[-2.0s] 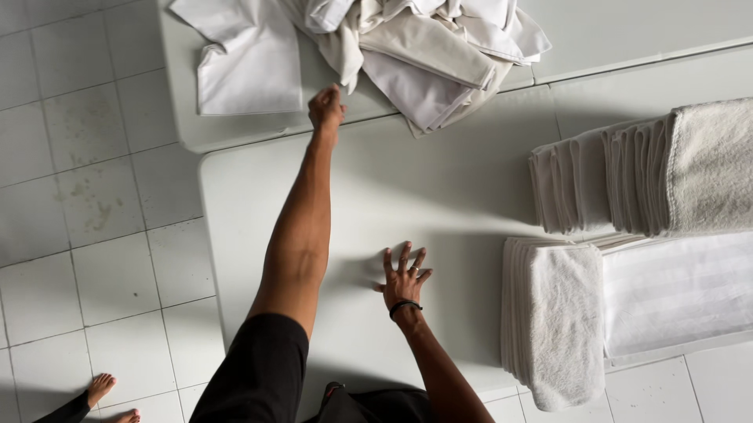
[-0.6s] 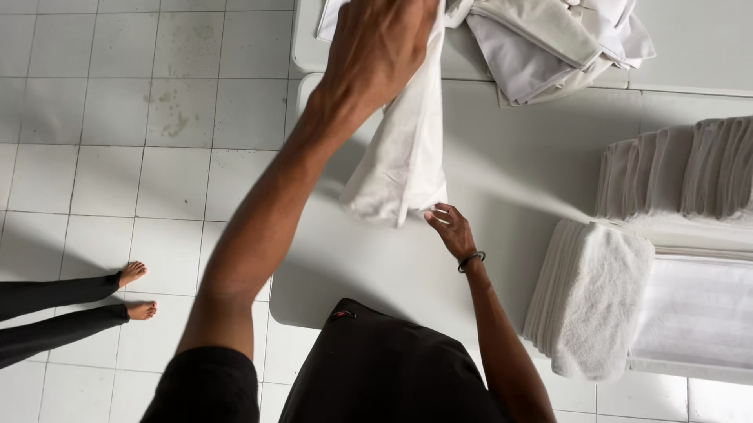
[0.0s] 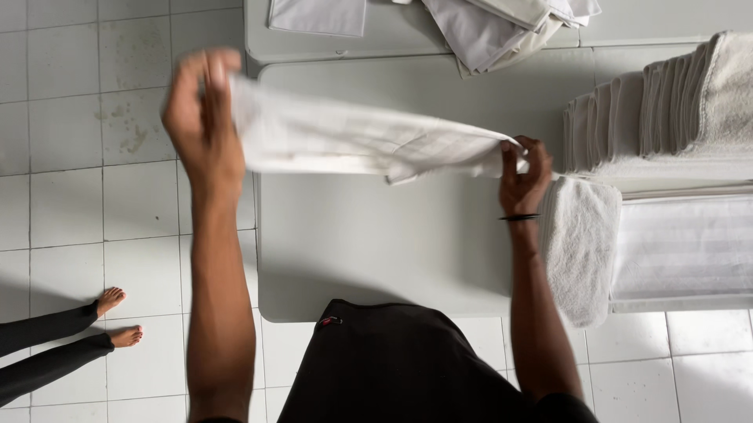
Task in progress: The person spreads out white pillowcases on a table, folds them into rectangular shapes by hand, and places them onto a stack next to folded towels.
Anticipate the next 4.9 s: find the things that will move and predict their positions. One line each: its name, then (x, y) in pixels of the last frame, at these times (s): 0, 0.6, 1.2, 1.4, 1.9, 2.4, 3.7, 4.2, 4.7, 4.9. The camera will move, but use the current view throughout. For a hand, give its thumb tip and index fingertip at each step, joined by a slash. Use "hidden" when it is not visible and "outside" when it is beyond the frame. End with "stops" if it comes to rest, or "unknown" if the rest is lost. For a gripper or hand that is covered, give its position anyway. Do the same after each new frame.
cream-white pillowcase: (371, 139) (392, 216) (389, 205) (389, 206) (392, 212) (403, 183) stops
left hand: (220, 80)/(237, 75) (290, 207)/(274, 186) (347, 255)/(330, 253) (320, 250)/(317, 247) (322, 261)/(316, 257) (310, 190)/(314, 189) (315, 239)/(304, 224) (322, 221)/(313, 232) (330, 232)/(321, 238) (331, 235)/(323, 241)
right hand: (505, 151)/(511, 153) (498, 163)/(506, 153) (456, 219)/(471, 229) (465, 206)/(474, 218) (456, 232)/(467, 228) (452, 183)/(450, 177) (460, 217)/(469, 221) (466, 211)/(478, 213) (477, 208)/(484, 206) (479, 209)/(480, 207)

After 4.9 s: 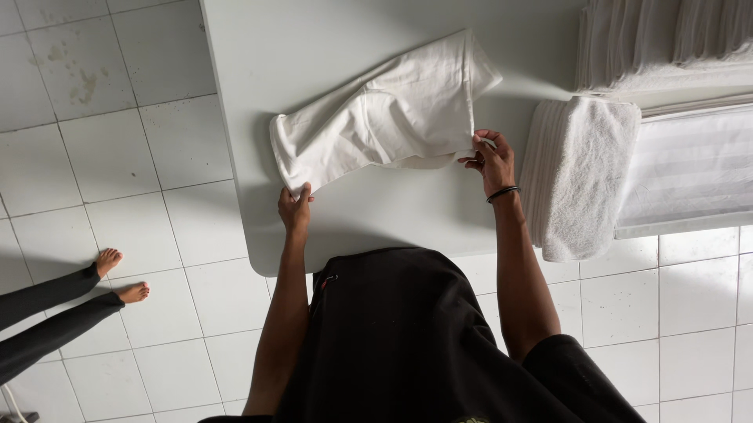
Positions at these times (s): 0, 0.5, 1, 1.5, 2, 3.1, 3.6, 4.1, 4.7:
left hand: (311, 179)/(303, 186) (313, 186)/(307, 187) (313, 186)/(307, 188) (268, 158)/(272, 159) (306, 160)/(292, 146) (290, 155)/(278, 151) (324, 65)/(319, 65) (310, 107)/(309, 99) (292, 143)/(288, 137)
right hand: (476, 135)/(477, 134) (463, 140)/(463, 151) (468, 151)/(467, 159) (483, 145)/(492, 129) (489, 119)/(488, 113) (488, 154)/(485, 147) (486, 149)/(483, 143) (491, 150)/(487, 145) (495, 155)/(490, 150)

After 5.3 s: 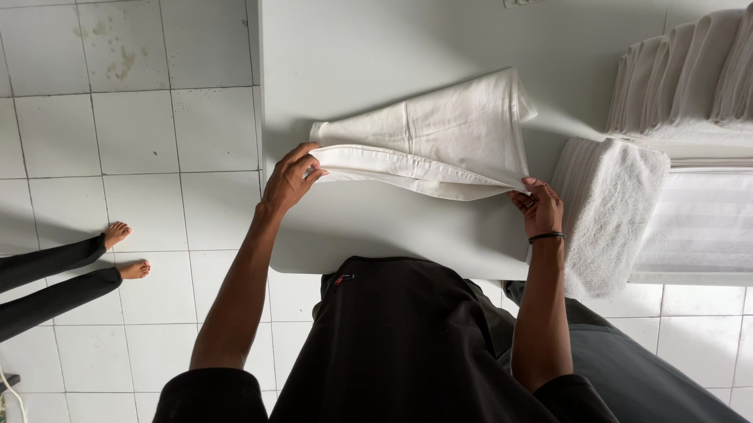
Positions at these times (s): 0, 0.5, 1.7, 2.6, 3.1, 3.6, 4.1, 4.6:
cream-white pillowcase: (424, 143) (426, 129) (411, 167) (422, 105) (419, 108) (416, 119) stops
left hand: (330, 175)/(320, 172) (313, 159)/(300, 161) (319, 101)/(309, 99) (343, 129)/(317, 119) (320, 142)/(315, 148) (324, 192)/(320, 203) (386, 220)/(385, 192) (348, 211)/(322, 186)
right hand: (530, 186)/(525, 179) (540, 173)/(545, 165) (521, 108)/(527, 110) (510, 128)/(544, 114) (532, 175)/(529, 190) (510, 200)/(509, 208) (421, 206)/(419, 180) (461, 204)/(476, 182)

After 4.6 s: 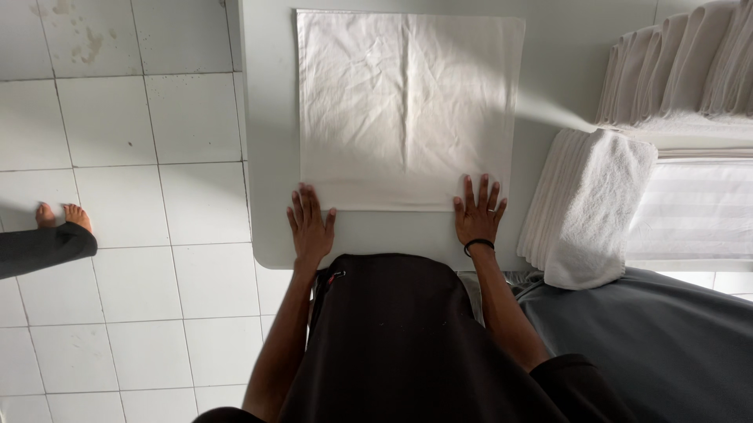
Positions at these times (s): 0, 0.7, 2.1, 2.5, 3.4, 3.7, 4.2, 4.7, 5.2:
cream-white pillowcase: (408, 113) (396, 133) (388, 119) (376, 124) (413, 155) (413, 155) (425, 71) (393, 138) (387, 186)
left hand: (338, 208)/(312, 182) (333, 242)/(320, 252) (257, 161)/(256, 168) (257, 165)/(257, 175) (331, 139)/(313, 130) (339, 133)/(324, 116) (303, 26)/(282, 25) (306, 170)/(294, 170) (312, 205)/(300, 202)
right hand: (454, 198)/(468, 176) (472, 208)/(495, 216) (512, 43)/(522, 50) (404, 202)/(415, 202) (491, 173)/(501, 171) (488, 179)/(503, 165) (570, 85)/(583, 68) (470, 190)/(480, 190) (464, 226)/(466, 237)

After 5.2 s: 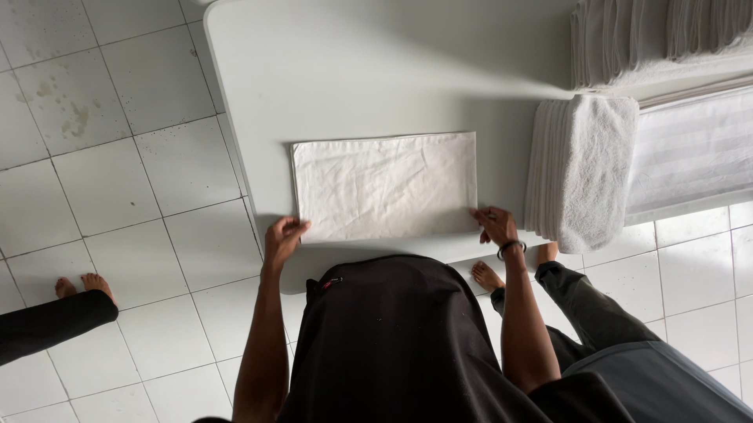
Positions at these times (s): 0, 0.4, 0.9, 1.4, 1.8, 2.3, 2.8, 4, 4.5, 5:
cream-white pillowcase: (386, 188) (388, 191) (386, 189) (387, 187) (381, 186) (381, 186) (385, 196) outside (728, 146) (720, 150)
left hand: (318, 221)/(306, 222) (318, 213)/(309, 218) (311, 151)/(303, 155) (311, 169)/(290, 149) (381, 245)/(386, 216) (338, 232)/(292, 211) (317, 216)/(302, 223) (711, 197)/(694, 166) (681, 216)/(643, 186) (670, 287)/(646, 281)
right hand: (468, 211)/(473, 220) (469, 215)/(476, 216) (465, 142)/(470, 152) (468, 160)/(475, 156) (389, 230)/(384, 205) (445, 209)/(486, 196) (456, 222)/(467, 229) unknown

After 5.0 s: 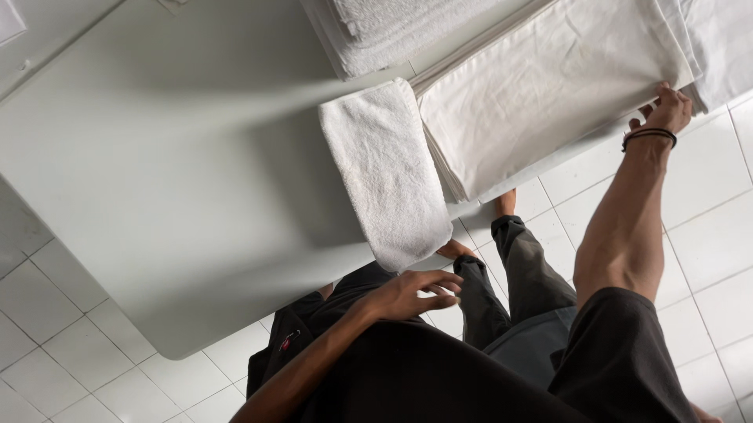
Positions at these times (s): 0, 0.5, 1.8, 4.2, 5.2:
bright white pillowcase: hidden hidden hidden outside (126, 178)
left hand: (458, 304)/(463, 288) (444, 300)/(444, 279) (189, 331)/(177, 302) outside (180, 277)/(182, 289)
right hand: (663, 81)/(672, 87) (689, 101)/(714, 91) (244, 252)/(234, 222) (229, 192)/(221, 136) (206, 275)/(196, 249)

